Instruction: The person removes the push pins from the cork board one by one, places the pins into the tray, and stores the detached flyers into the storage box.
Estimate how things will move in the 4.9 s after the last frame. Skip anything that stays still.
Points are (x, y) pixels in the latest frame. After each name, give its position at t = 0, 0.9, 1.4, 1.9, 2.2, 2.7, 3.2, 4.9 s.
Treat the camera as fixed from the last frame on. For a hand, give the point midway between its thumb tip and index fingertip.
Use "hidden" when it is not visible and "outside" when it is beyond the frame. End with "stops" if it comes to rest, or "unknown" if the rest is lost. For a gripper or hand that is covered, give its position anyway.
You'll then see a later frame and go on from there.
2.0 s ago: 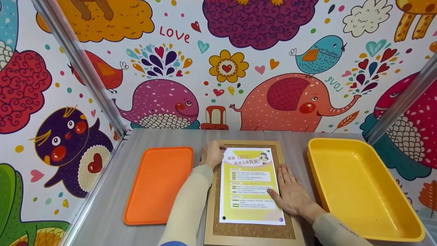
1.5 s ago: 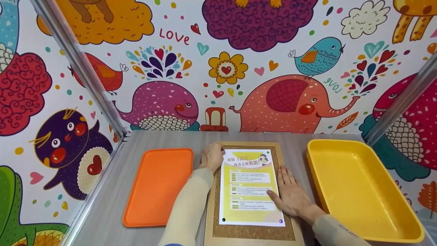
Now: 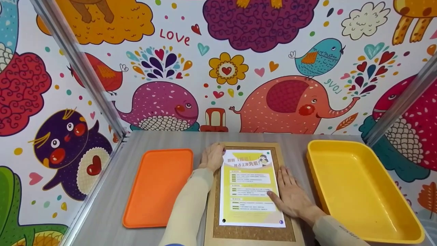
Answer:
purple push pin: hidden hidden hidden (213, 149) (200, 155) (185, 161) hidden hidden
left hand: (225, 155) (225, 154) (223, 154) (213, 154) (201, 157) (186, 163) (173, 172) unknown

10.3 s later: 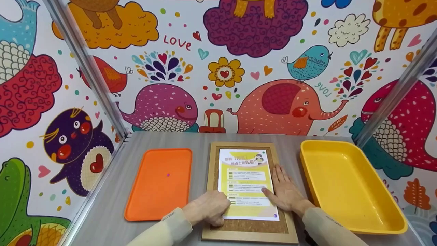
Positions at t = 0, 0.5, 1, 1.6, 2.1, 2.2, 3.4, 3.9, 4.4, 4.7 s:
black push pin: hidden (221, 214) (222, 214) (221, 214) hidden hidden hidden (219, 211) (217, 206) (212, 199)
left hand: (220, 219) (221, 218) (221, 219) (218, 219) (219, 218) (219, 218) (218, 218) (218, 215) (215, 210) (211, 205)

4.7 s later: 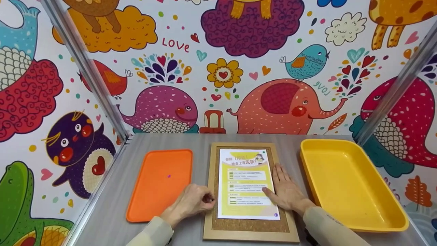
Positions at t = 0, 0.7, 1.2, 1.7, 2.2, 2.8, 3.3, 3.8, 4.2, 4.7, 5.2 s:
black push pin: (213, 200) (191, 189) (177, 188) (172, 189) (171, 190) hidden hidden hidden hidden (171, 189) (171, 189)
left hand: (212, 205) (189, 195) (177, 194) (172, 194) (173, 194) (184, 190) (196, 187) (208, 181) (225, 172) (243, 159) (254, 155)

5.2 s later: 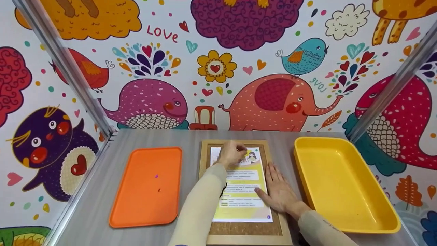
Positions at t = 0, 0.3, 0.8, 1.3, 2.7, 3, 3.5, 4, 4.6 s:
left hand: (246, 154) (253, 154) stops

